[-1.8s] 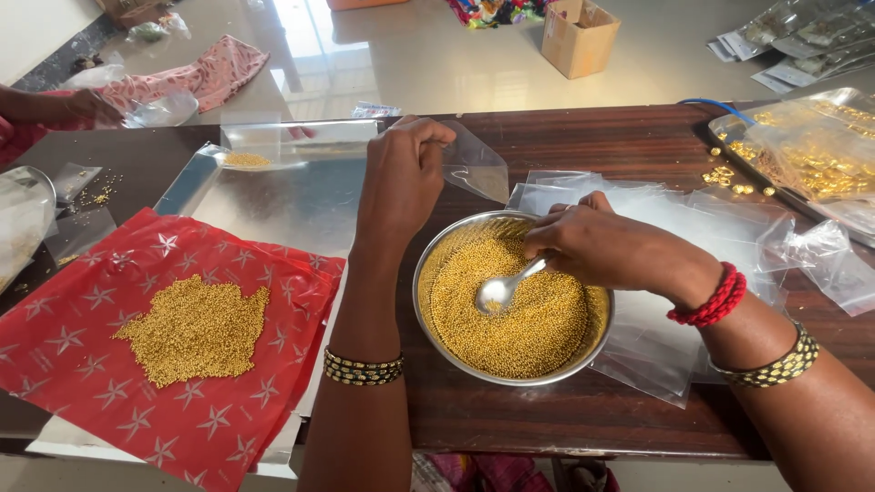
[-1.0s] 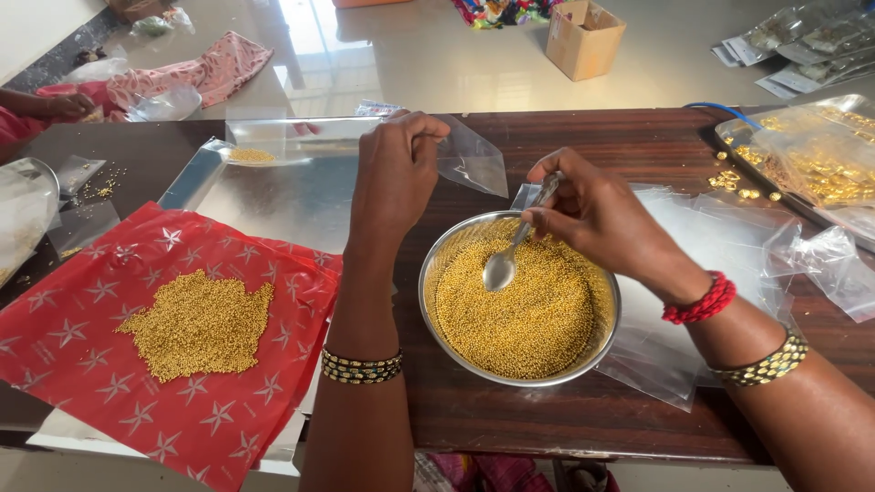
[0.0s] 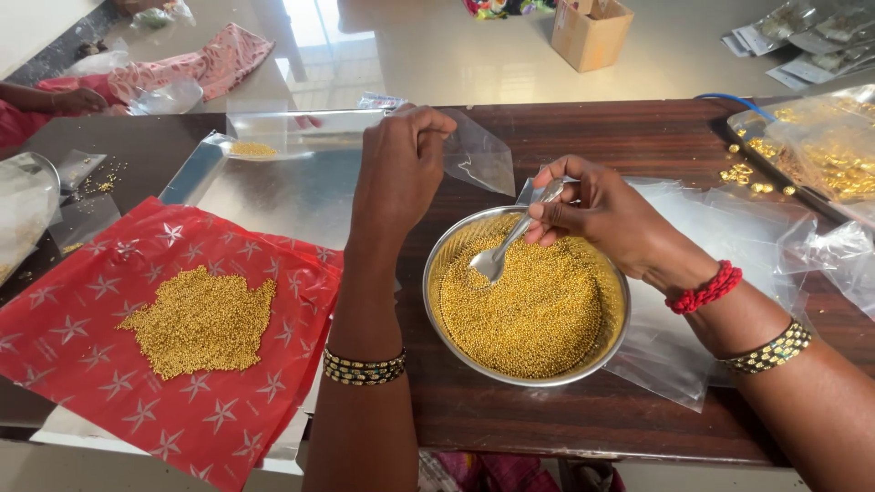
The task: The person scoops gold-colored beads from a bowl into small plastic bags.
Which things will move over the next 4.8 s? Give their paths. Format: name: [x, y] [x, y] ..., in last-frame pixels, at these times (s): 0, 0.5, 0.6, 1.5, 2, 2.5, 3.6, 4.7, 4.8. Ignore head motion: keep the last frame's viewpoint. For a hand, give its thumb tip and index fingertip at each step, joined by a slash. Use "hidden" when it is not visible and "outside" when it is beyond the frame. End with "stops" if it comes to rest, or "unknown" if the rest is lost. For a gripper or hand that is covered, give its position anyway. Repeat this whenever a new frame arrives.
metal spoon: [518, 230] [538, 217] [548, 208] [578, 167] stops
small clear plastic bag: [479, 153] [479, 152] [480, 163] [514, 261] stops
left hand: [432, 128]/[447, 125] [430, 126]/[449, 122] [436, 133]/[459, 131] [494, 202]/[498, 214] [497, 208]/[492, 220] [500, 211]/[492, 225] [500, 204]/[494, 220] stops
right hand: [539, 210]/[535, 190] [562, 189]/[555, 167] [571, 180]/[564, 158] [616, 130]/[615, 111] [607, 134]/[609, 112] [605, 136]/[608, 112] [613, 133]/[616, 102] [599, 145]/[604, 100] [600, 143]/[606, 97]

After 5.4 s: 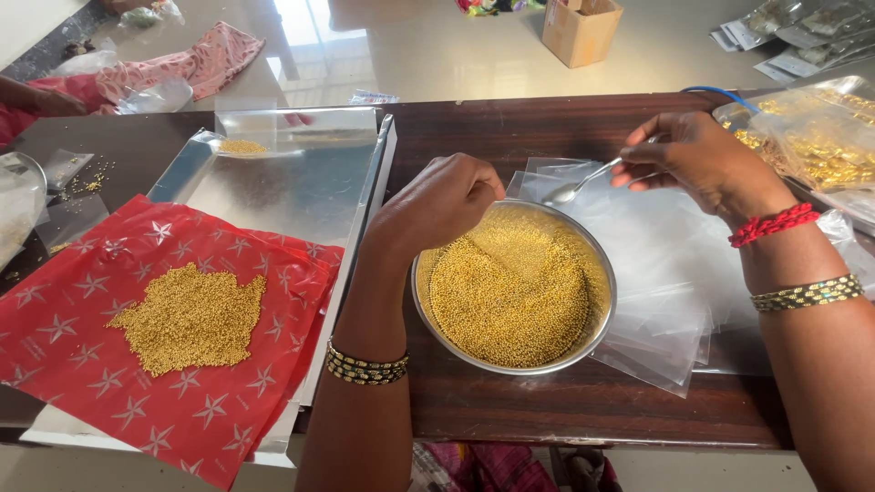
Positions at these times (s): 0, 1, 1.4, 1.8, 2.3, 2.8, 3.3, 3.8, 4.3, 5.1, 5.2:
metal spoon: [596, 174] [537, 243] stops
small clear plastic bag: [513, 239] [527, 190] [518, 186] [480, 160] [220, 114] [228, 118] [232, 133] stops
left hand: [486, 191]/[494, 198] [507, 170]/[496, 177] [518, 178]/[508, 152] [442, 160]/[456, 154] [204, 105]/[205, 104] [217, 113]/[208, 107] [246, 103]/[219, 61] [417, 83]/[406, 38] [461, 162]/[452, 148] [477, 155]/[477, 140] [483, 150]/[484, 136]
right hand: [629, 147]/[630, 148] [583, 150]/[567, 142] [555, 190]/[533, 163] [548, 182]/[527, 153] [558, 167]/[545, 154] [556, 172]/[543, 158] [580, 161]/[574, 142] [581, 208]/[585, 184] [563, 211]/[576, 181] [612, 131]/[612, 121] [609, 129]/[612, 110]

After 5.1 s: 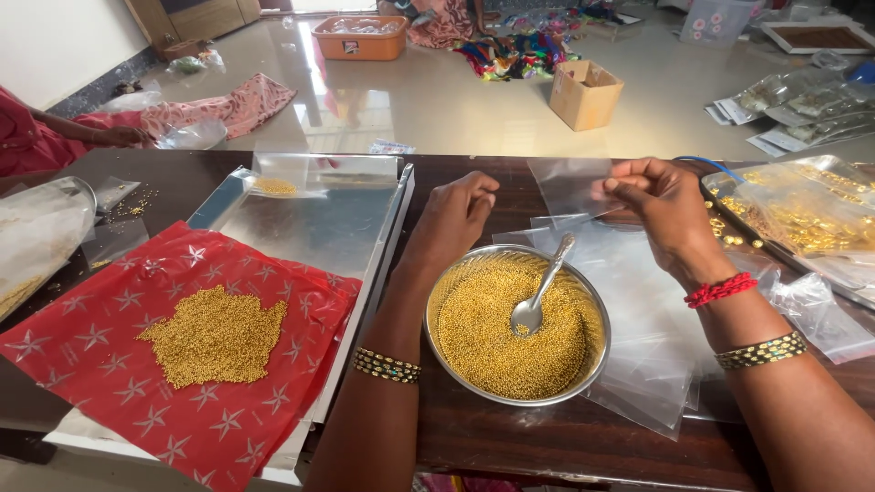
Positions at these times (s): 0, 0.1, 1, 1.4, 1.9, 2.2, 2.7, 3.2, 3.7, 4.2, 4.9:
metal spoon: [544, 284] [544, 284] [544, 284] [544, 284] [544, 284] [544, 284] [544, 284] [542, 285] [513, 295] [534, 245] [516, 271]
small clear plastic bag: [570, 187] [564, 187] [525, 211] [522, 209] [515, 201] [518, 194] [514, 195] [488, 191] [473, 180] stops
left hand: [493, 199]/[494, 186] [499, 194]/[499, 182] [509, 183]/[513, 174] [502, 182]/[507, 172] [481, 171]/[487, 178] [487, 178]/[508, 172] [486, 180]/[505, 171] [455, 173]/[472, 168] [431, 163]/[443, 157] stops
right hand: [614, 184]/[613, 175] [610, 182]/[613, 167] [532, 230]/[549, 208] [531, 233]/[532, 218] [532, 240]/[540, 234] [541, 228]/[542, 216] [538, 224]/[536, 195] [552, 257]/[548, 235] [520, 282]/[502, 261] [543, 223]/[551, 195] [521, 252]/[520, 230]

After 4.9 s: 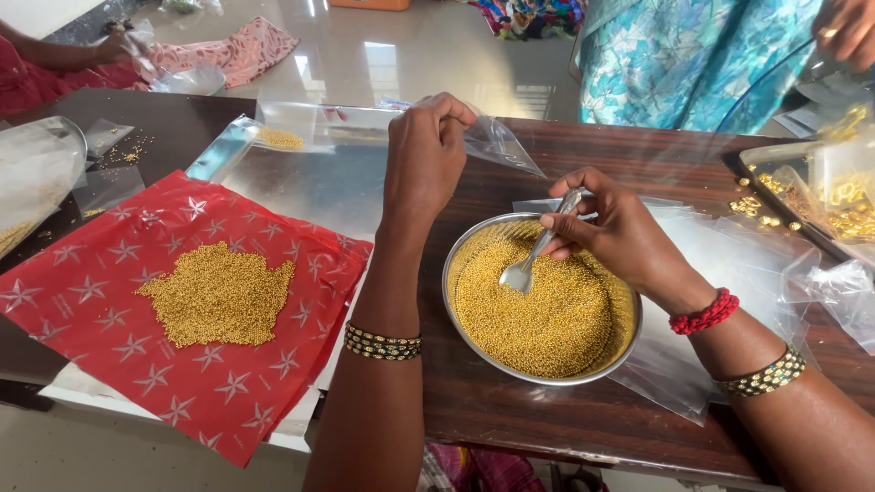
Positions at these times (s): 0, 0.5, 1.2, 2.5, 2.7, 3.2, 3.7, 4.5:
metal spoon: [541, 242] [548, 238] [553, 235] [626, 168] [622, 170] stops
small clear plastic bag: [503, 144] [507, 144] [519, 162] [542, 263] stops
left hand: [454, 118]/[471, 118] [453, 116]/[467, 120] [486, 116]/[504, 133] [525, 220]/[526, 227] [528, 223]/[524, 230] [534, 218]/[516, 230] stops
right hand: [551, 222]/[551, 198] [559, 216]/[557, 192] [570, 208]/[569, 186] [661, 134]/[671, 119] [658, 135]/[672, 116] [644, 144]/[659, 120] [644, 142]/[658, 118] [641, 141]/[660, 113]

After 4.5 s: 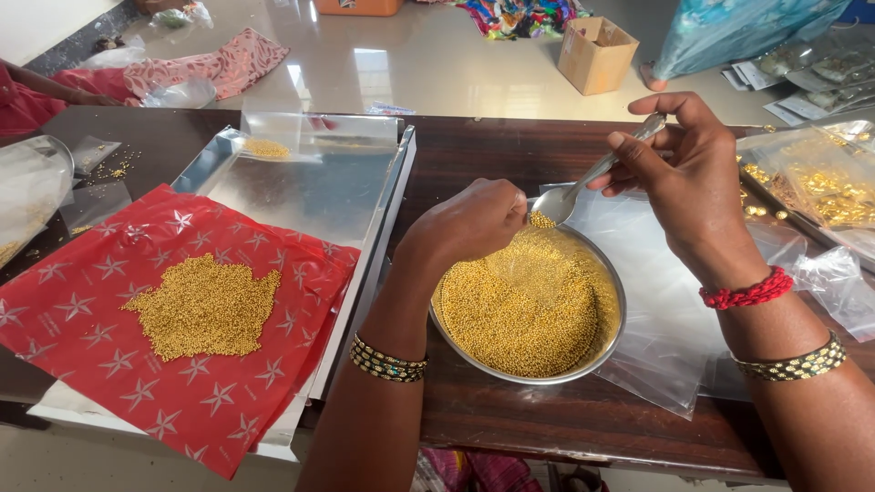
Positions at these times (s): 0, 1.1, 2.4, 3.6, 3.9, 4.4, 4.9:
metal spoon: [596, 169] [598, 167] [599, 163] [616, 158] [602, 182] [571, 215] [566, 232]
small clear plastic bag: [530, 267] [531, 264] [532, 265] [533, 254] [531, 247] [550, 243] [559, 281]
left hand: [517, 219]/[498, 232] [519, 221]/[505, 235] [520, 221]/[501, 234] [517, 213]/[520, 221] [512, 206]/[522, 208] [528, 209]/[537, 217] [527, 226]/[537, 237]
right hand: [616, 138]/[634, 109] [619, 133]/[635, 104] [619, 132]/[637, 101] [645, 124]/[662, 98] [616, 150]/[628, 128] [579, 185]/[586, 161] [570, 202]/[577, 179]

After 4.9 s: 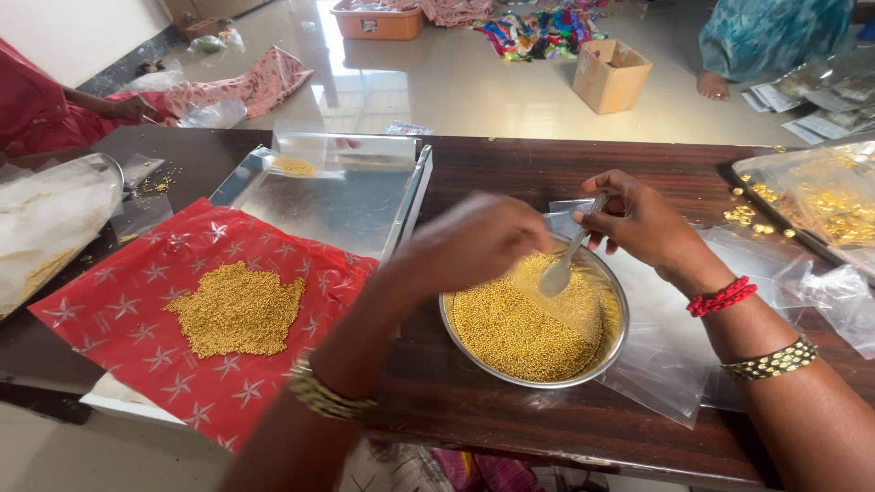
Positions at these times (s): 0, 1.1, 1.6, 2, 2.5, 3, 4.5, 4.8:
small clear plastic bag: [562, 291] [296, 146] [296, 145] [300, 141] stops
left hand: [534, 240]/[544, 250] [274, 110]/[237, 107] [328, 163]/[272, 130] [337, 161]/[280, 121] [409, 95]/[384, 65] [537, 129]/[518, 108] [536, 176]/[533, 170] [540, 177]/[536, 174]
right hand: [577, 217]/[584, 195] [576, 210]/[587, 192] [578, 212]/[586, 190] [572, 206]/[583, 189] [577, 208]/[579, 197] [619, 217]/[633, 194] [659, 175]/[656, 174] [686, 140]/[686, 137]

